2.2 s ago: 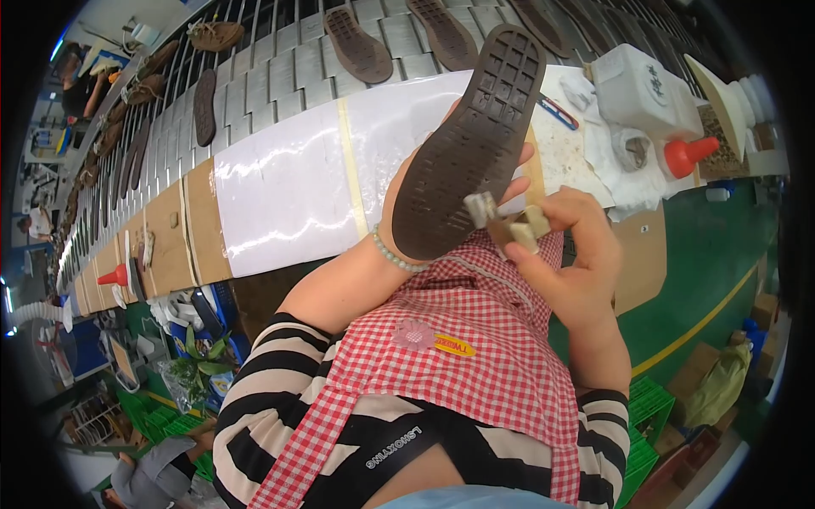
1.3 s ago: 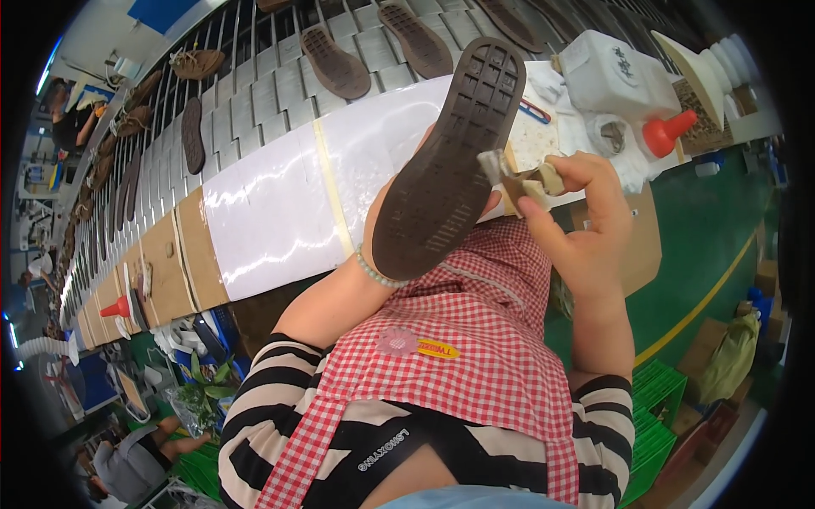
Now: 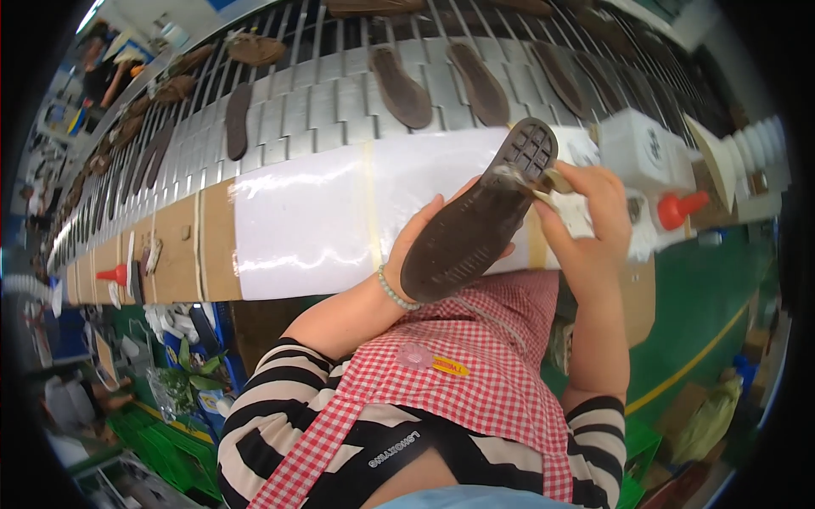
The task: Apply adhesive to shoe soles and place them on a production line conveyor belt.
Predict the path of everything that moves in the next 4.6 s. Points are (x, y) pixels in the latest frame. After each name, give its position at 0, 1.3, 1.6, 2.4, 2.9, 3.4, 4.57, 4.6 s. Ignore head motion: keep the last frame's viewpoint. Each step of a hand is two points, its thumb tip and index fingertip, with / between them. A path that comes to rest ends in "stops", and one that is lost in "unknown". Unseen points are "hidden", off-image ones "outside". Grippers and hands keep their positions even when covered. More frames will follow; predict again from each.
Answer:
dark brown shoe sole: (476, 216) (336, 108) stops
dark brown shoe sole: (238, 121) (247, 121) (346, 151) (442, 215) (469, 245) (475, 232) stops
small taped glue brush: (532, 183) (626, 227) (647, 214) (654, 216) (523, 220) (480, 262) (449, 304) (449, 305)
left hand: (445, 192)/(487, 176) (213, 135)/(258, 96) (314, 147)/(369, 120) (422, 198)/(462, 198) (451, 237)/(490, 252) (454, 228)/(496, 235) (465, 216)/(501, 220) (467, 217)/(501, 223)
right hand: (542, 211)/(555, 170) (628, 244)/(647, 223) (652, 225)/(668, 209) (657, 227)/(669, 207) (551, 243)/(549, 210) (507, 282)/(500, 254) (479, 326)/(463, 313) (481, 328)/(464, 316)

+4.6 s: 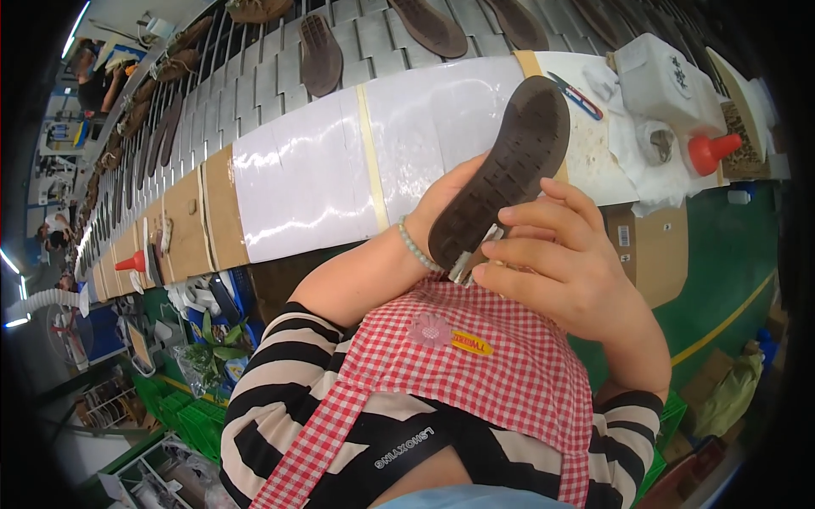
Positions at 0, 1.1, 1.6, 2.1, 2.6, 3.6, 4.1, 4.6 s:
dark brown shoe sole: (502, 173) (494, 154) (509, 161) (504, 168) (434, 90) (476, 158) (501, 159) (499, 160)
small taped glue brush: (474, 258) (521, 234) (553, 208) (581, 183) (691, 151) (646, 161) (481, 224) (481, 227)
left hand: (489, 154)/(530, 159) (478, 135)/(528, 129) (491, 148)/(544, 150) (481, 153)/(537, 153) (415, 94)/(448, 63) (437, 121)/(503, 123) (470, 135)/(524, 137) (470, 131)/(524, 131)
right hand: (511, 285)/(492, 271) (526, 262)/(550, 224) (558, 234)/(583, 198) (589, 209)/(615, 172) (690, 165)/(710, 150) (648, 185)/(670, 145) (516, 245)/(500, 213) (511, 252)/(498, 222)

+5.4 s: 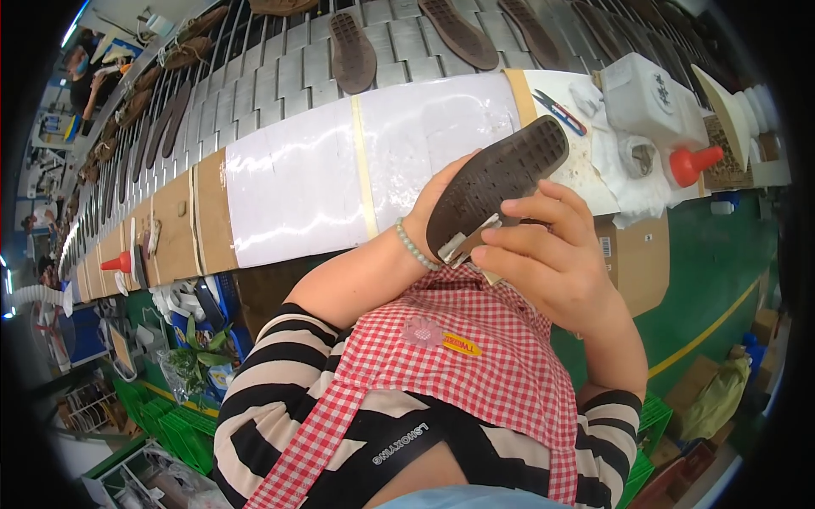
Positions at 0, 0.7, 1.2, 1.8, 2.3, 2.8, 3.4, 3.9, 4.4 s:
dark brown shoe sole: (494, 185) (484, 164) (491, 164) (497, 174) (498, 174) (424, 147) (315, 108) (290, 79) (290, 79)
small taped glue brush: (470, 244) (508, 237) (514, 234) (540, 207) (575, 174) (568, 174) (448, 190) (470, 204) (447, 203)
left hand: (483, 156)/(522, 152) (467, 139)/(515, 134) (465, 143)/(521, 136) (480, 163)/(523, 151) (476, 160)/(521, 147) (395, 122)/(445, 110) (276, 102)/(318, 78) (265, 91)/(268, 90) (249, 91)/(254, 91)
right hand: (503, 272)/(486, 255) (520, 258)/(537, 219) (531, 256)/(548, 222) (552, 228)/(576, 194) (583, 193)/(611, 163) (571, 199)/(598, 162) (460, 199)/(461, 172) (477, 217)/(481, 188) (455, 213)/(457, 183)

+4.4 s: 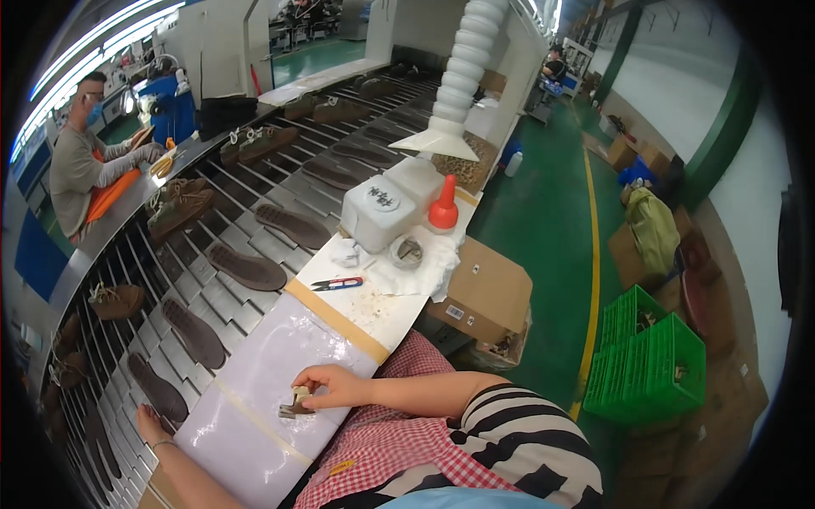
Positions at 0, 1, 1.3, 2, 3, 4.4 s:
small taped glue brush: (297, 403) (298, 395) (304, 388) (305, 380) (314, 354) (271, 385)
left hand: (137, 401)/(139, 398) (179, 405)/(163, 398) (183, 403)/(169, 400) (186, 395)/(174, 395) (360, 463)/(361, 468) (201, 475)/(220, 470)
right hand: (305, 405)/(293, 387) (306, 399)/(292, 382) (312, 390)/(298, 374) (314, 379)/(299, 365) (318, 345)/(308, 337) (275, 384)/(270, 368)

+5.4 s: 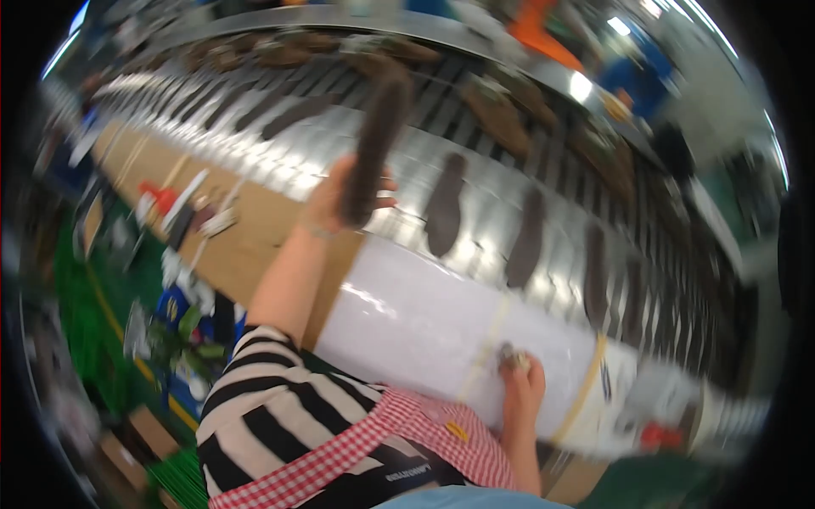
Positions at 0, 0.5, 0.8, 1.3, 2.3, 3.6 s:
dark brown shoe sole: (374, 146) (528, 319) (534, 338) (532, 356) (546, 374) (544, 363)
small taped glue brush: (512, 358) (625, 427) (624, 417) (621, 429) (530, 395) (506, 417)
left hand: (340, 151)/(382, 156) (499, 283)/(540, 292) (512, 302)/(547, 315) (517, 317)/(547, 338) (529, 351)/(554, 367) (535, 332)/(565, 344)
right hand: (515, 367)/(518, 352) (621, 440)/(638, 436) (621, 422)/(635, 416) (623, 439)/(632, 435) (539, 412)/(552, 393) (503, 434)/(533, 412)

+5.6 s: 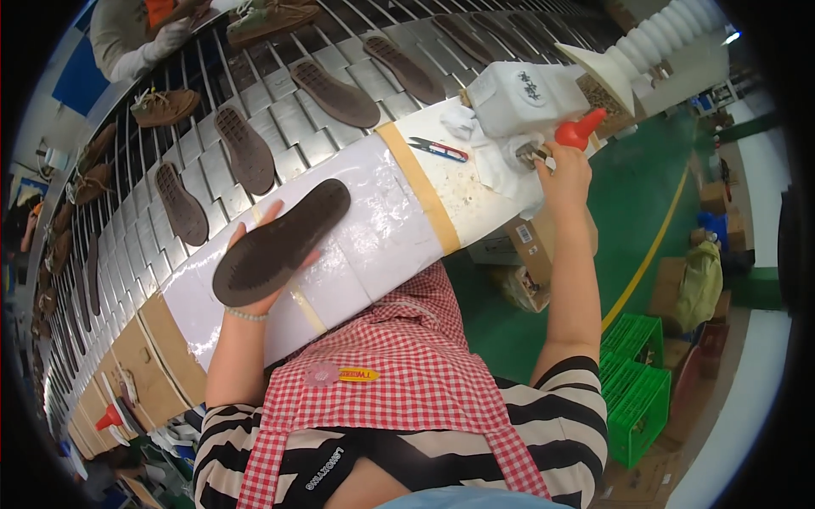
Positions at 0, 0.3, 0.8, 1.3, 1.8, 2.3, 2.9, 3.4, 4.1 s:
dark brown shoe sole: (280, 243) (301, 251) (330, 220) (334, 222) (336, 230) (339, 239) (315, 210) (320, 212) (324, 213)
small taped glue brush: (537, 155) (554, 162) (334, 248) (317, 284) (324, 304) (329, 287) (341, 287) (375, 230) (319, 297)
left hand: (235, 222)/(282, 202) (265, 238)/(319, 222) (308, 207)/(330, 172) (321, 207)/(339, 176) (323, 203)/(351, 191) (339, 225)/(362, 196) (280, 192)/(332, 166) (281, 207)/(336, 176) (292, 203)/(326, 170)
right hand: (540, 160)/(549, 141) (560, 170)/(573, 156) (375, 259)/(347, 230) (355, 290)/(325, 272) (357, 311)/(333, 303) (366, 300)/(342, 293) (363, 302)/(356, 258) (393, 248)/(396, 206) (356, 297)/(327, 276)

